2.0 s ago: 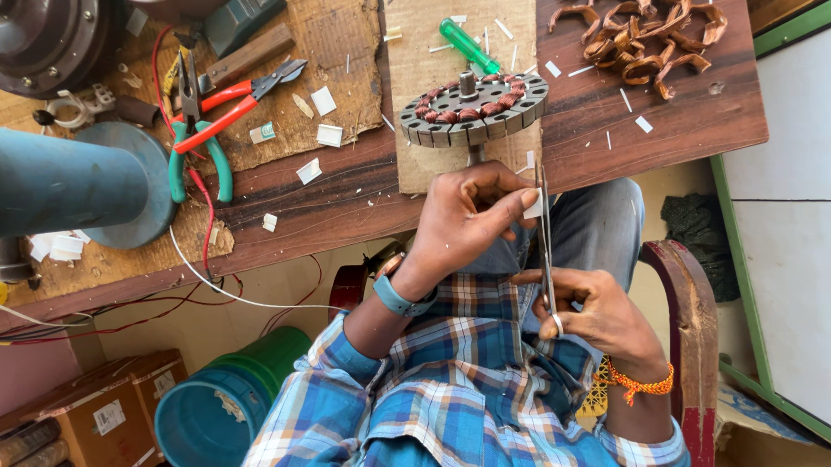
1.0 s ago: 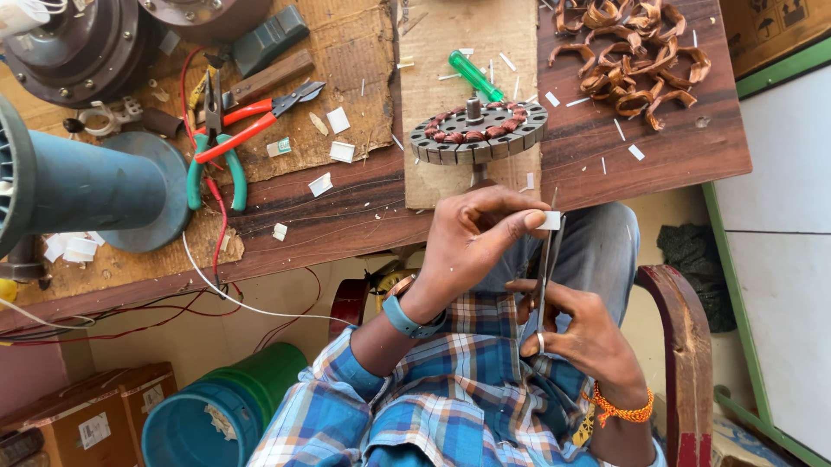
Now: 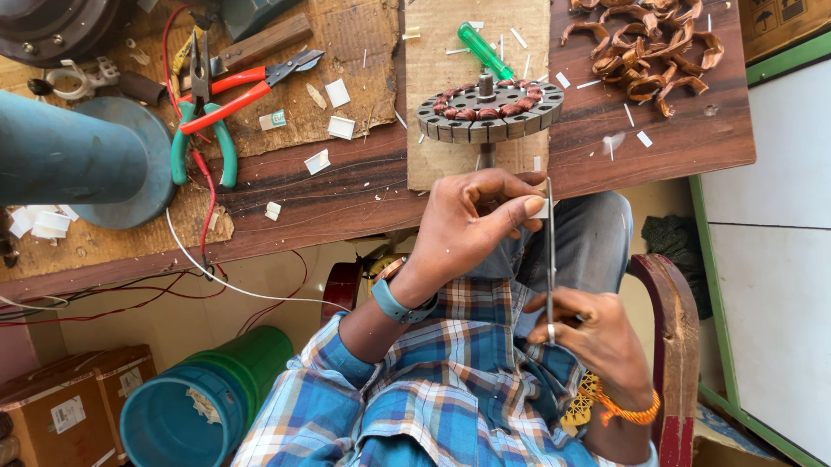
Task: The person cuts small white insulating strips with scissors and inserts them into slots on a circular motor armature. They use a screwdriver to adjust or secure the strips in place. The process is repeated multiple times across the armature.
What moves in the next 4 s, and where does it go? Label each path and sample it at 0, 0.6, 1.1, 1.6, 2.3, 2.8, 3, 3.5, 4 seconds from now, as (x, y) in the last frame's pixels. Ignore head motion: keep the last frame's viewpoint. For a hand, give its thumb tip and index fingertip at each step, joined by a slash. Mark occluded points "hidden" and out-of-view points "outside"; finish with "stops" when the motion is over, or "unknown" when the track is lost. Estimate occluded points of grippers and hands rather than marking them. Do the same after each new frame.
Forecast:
metal scissors: (551, 259) (572, 88) (558, 100) stops
small white insulating strip: (541, 209) (533, 245) (537, 234) (564, 212) (575, 200) (582, 191) (602, 190) hidden hidden
left hand: (534, 202)/(539, 200) (525, 245)/(532, 233) (528, 235)/(527, 231) (556, 215)/(563, 210) (547, 178)/(551, 171) (577, 194)/(578, 180) (593, 209)/(592, 191) (553, 190)/(559, 173) (542, 198)/(542, 194)
right hand: (534, 327)/(530, 309) (603, 141)/(604, 114) (541, 241)/(547, 223) (573, 214)/(582, 208) (560, 176)/(561, 164) (582, 186)/(587, 171) (612, 177)/(617, 166) (566, 179)/(580, 163) (553, 196)/(564, 188)

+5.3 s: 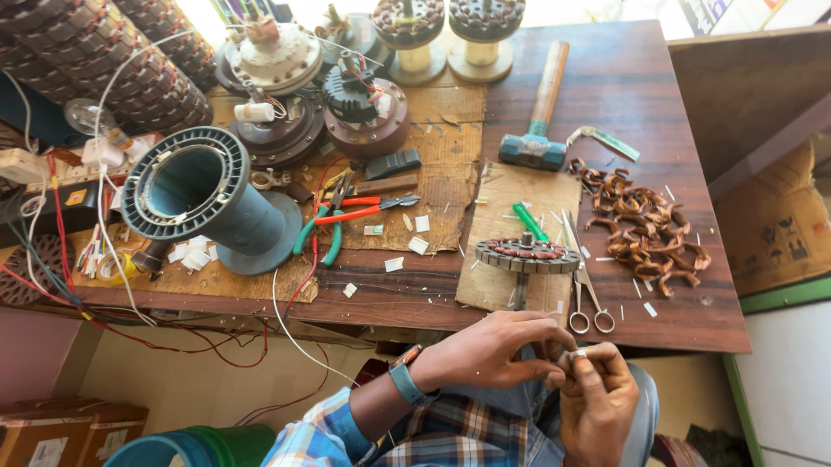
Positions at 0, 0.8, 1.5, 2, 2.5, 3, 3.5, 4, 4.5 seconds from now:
circular motor armature: (527, 256) (527, 256) (543, 264) (533, 268) (527, 271) (515, 251) (530, 263) (534, 266) (528, 271)
small white insulating strip: (576, 354) (568, 385) (560, 414) (578, 329) (539, 289) (524, 284) (553, 271) (554, 278) (553, 280)
left hand: (558, 378)/(569, 348) (518, 397)/(513, 388) (526, 282)/(551, 247) (525, 278)/(524, 248) (523, 287)/(536, 245) (524, 267)/(532, 240) (540, 276)/(535, 246) (548, 276)/(552, 246) (536, 283)/(552, 252)
right hand: (579, 358)/(578, 354) (515, 391)/(516, 392) (571, 416)/(570, 411) (582, 324)/(597, 328) (543, 284)/(557, 290) (532, 280)/(543, 279) (561, 270)/(573, 272) (568, 276)/(566, 273) (559, 283)/(569, 276)

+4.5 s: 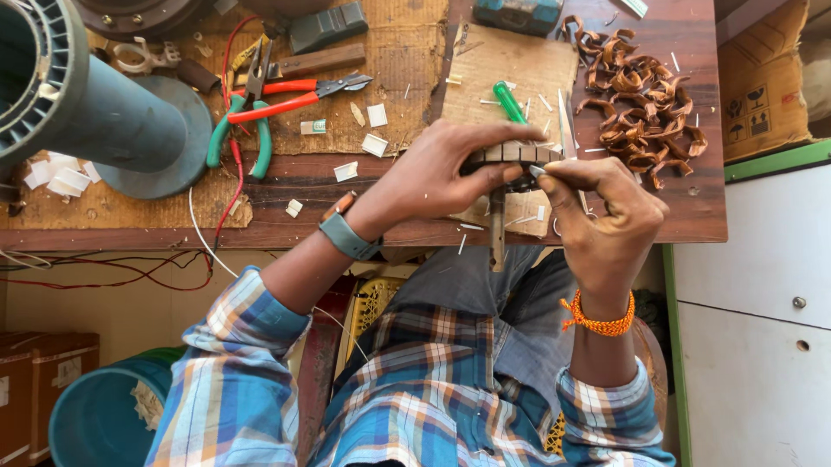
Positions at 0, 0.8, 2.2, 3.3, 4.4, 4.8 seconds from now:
circular motor armature: (509, 162) (524, 171) (516, 143) (489, 179) (495, 201) (492, 198)
left hand: (518, 177)/(537, 136) (523, 189)/(527, 160) (516, 159)/(513, 141) (472, 199)/(508, 161) (500, 217)/(482, 177) (497, 212)/(480, 179)
right hand: (544, 175)/(556, 165) (554, 197)/(553, 179) (553, 175)/(534, 139) (506, 195)/(535, 135) (503, 212)/(515, 168) (501, 203)/(513, 172)

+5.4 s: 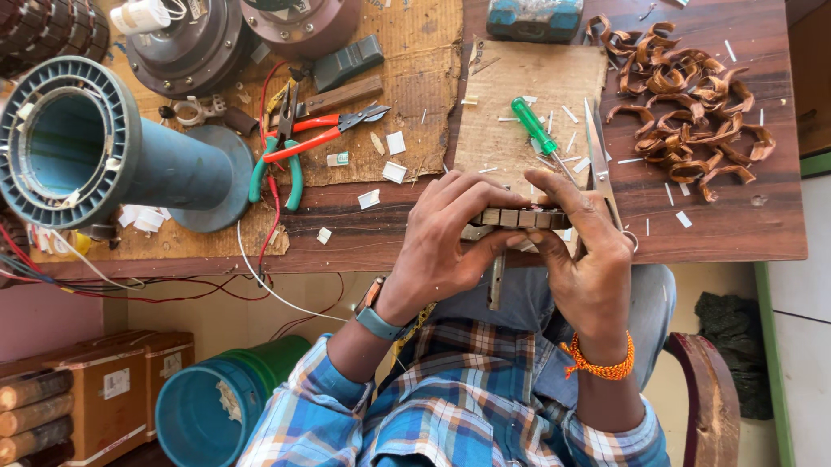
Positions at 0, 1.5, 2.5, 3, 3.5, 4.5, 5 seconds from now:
circular motor armature: (517, 219) (516, 247) (535, 193) (522, 189) (521, 178) (525, 181) (515, 173)
green-handled screwdriver: (538, 131) (538, 131) (538, 131) (538, 131) (728, 117) (630, 173) (584, 199)
left hand: (519, 237)/(520, 201) (529, 282)/(515, 241) (531, 213)/(526, 173) (518, 202)/(524, 158) (525, 182)/(531, 137) (528, 192)/(536, 144) (523, 184)/(538, 144)
right hand: (520, 229)/(540, 176) (538, 254)/(555, 241) (563, 216)/(561, 204) (571, 118)/(570, 82) (696, 129)/(724, 85) (593, 162)/(665, 145) (557, 184)/(623, 169)

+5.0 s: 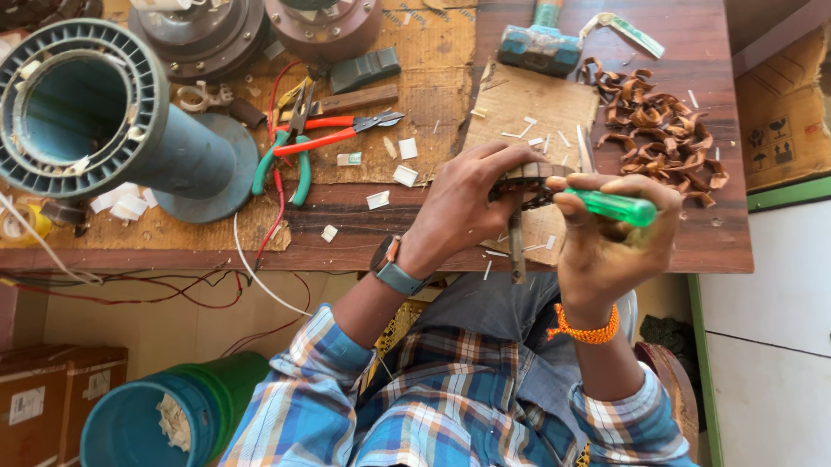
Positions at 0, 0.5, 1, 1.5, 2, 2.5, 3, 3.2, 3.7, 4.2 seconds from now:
metal scissors: (587, 166) (587, 166) (587, 166) (587, 166) (587, 166) (587, 166) (587, 166) (592, 212) (627, 250) (628, 319)
green-handled screwdriver: (597, 204) (649, 182) (613, 192) (607, 110) (523, 114) stops
small white insulating strip: (378, 200) (378, 200) (378, 200) (378, 200) (371, 209) (365, 219) (391, 274) (359, 249) hidden hidden
left hand: (523, 196)/(541, 161) (546, 185)/(555, 154) (549, 187)/(554, 162) (531, 207)/(557, 176) (455, 177)/(439, 143) (386, 248)/(368, 214) (375, 276)/(383, 268) (361, 238)/(352, 241) (352, 209)/(353, 200) (373, 210)/(382, 205)
right hand: (566, 193)/(619, 185) (631, 169)/(676, 154) (593, 192)/(641, 164) (603, 101)/(614, 81) (653, 160)/(642, 154) (668, 270)/(657, 261) (588, 248)/(631, 229) (584, 254)/(607, 240) (592, 285)/(616, 250) (600, 291)/(614, 267)

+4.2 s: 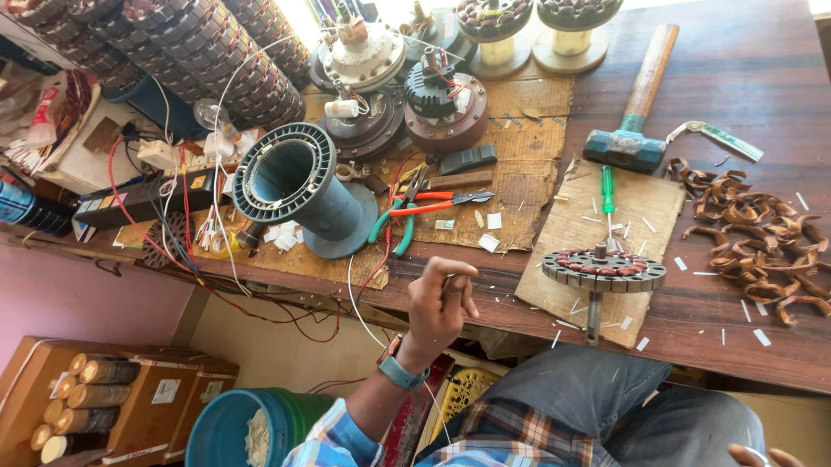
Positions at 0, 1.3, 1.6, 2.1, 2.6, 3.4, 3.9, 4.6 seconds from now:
metal scissors: (756, 457) (664, 456) (669, 458) (654, 460) outside outside outside (732, 459)
small white insulating strip: hidden (676, 396) (680, 399) (665, 395) (693, 426) (712, 460) (699, 423) (682, 374)
left hand: (464, 274)/(473, 271) (667, 387)/(673, 384) (671, 396)/(677, 390) (657, 386)/(662, 383) (683, 444)/(725, 388) outside outside (679, 368)/(686, 364)
right hand: (720, 417)/(742, 392) outside outside outside outside outside outside outside/(686, 452)

